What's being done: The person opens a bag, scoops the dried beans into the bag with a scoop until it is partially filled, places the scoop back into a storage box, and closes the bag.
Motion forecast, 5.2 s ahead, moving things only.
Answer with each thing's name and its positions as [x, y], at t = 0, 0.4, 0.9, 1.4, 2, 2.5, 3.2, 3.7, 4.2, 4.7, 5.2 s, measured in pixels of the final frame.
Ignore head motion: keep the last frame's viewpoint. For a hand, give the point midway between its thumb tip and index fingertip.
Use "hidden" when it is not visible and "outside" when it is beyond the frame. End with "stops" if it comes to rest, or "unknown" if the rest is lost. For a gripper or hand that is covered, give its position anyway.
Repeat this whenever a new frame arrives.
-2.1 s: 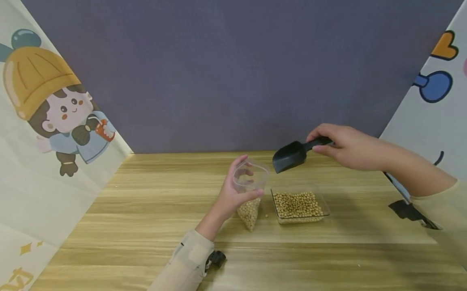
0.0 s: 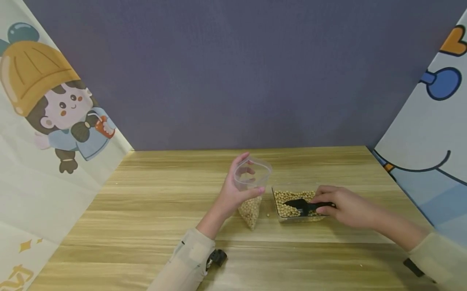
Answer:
black plastic scoop: [306, 207] [308, 203] [313, 185] [307, 151] [278, 155] [275, 153] [289, 150] [318, 180] [315, 188] [308, 192] [300, 196]
right hand: [316, 209] [322, 203] [330, 186] [325, 151] [296, 149] [290, 145] [310, 144] [333, 175] [329, 184] [321, 190] [313, 198]

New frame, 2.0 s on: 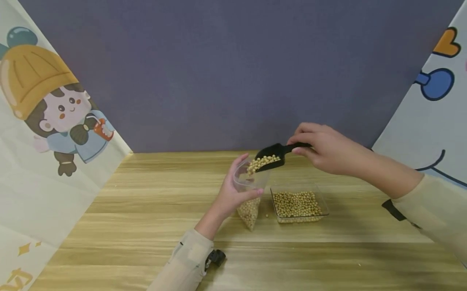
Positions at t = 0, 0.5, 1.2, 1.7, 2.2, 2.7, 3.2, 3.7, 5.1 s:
black plastic scoop: [276, 155] [272, 154] [286, 151] [315, 180] [313, 188] [306, 192] [297, 196] [294, 198] [302, 167]
right hand: [293, 150] [287, 146] [306, 145] [330, 175] [326, 184] [319, 190] [311, 198] [308, 199] [319, 167]

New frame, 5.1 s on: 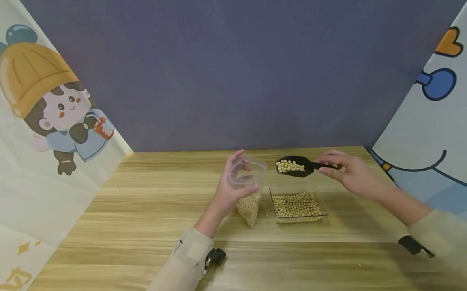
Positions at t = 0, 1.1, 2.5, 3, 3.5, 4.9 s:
clear zip bag of beans: [248, 192] [249, 193] [238, 190] [237, 192] [242, 196] [241, 201]
black plastic scoop: [304, 167] [270, 153] [305, 198] [305, 202] [312, 211] [312, 211]
left hand: [253, 169] [254, 170] [243, 164] [241, 167] [243, 170] [220, 184]
right hand: [321, 167] [288, 145] [320, 193] [318, 195] [260, 181] [264, 184]

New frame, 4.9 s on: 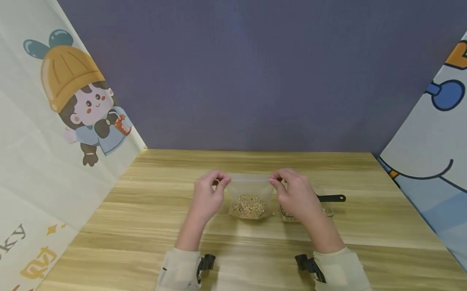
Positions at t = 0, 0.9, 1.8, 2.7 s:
clear zip bag of beans: [250, 197] [249, 205] hidden [252, 210]
right hand: [272, 183] [235, 187] unknown

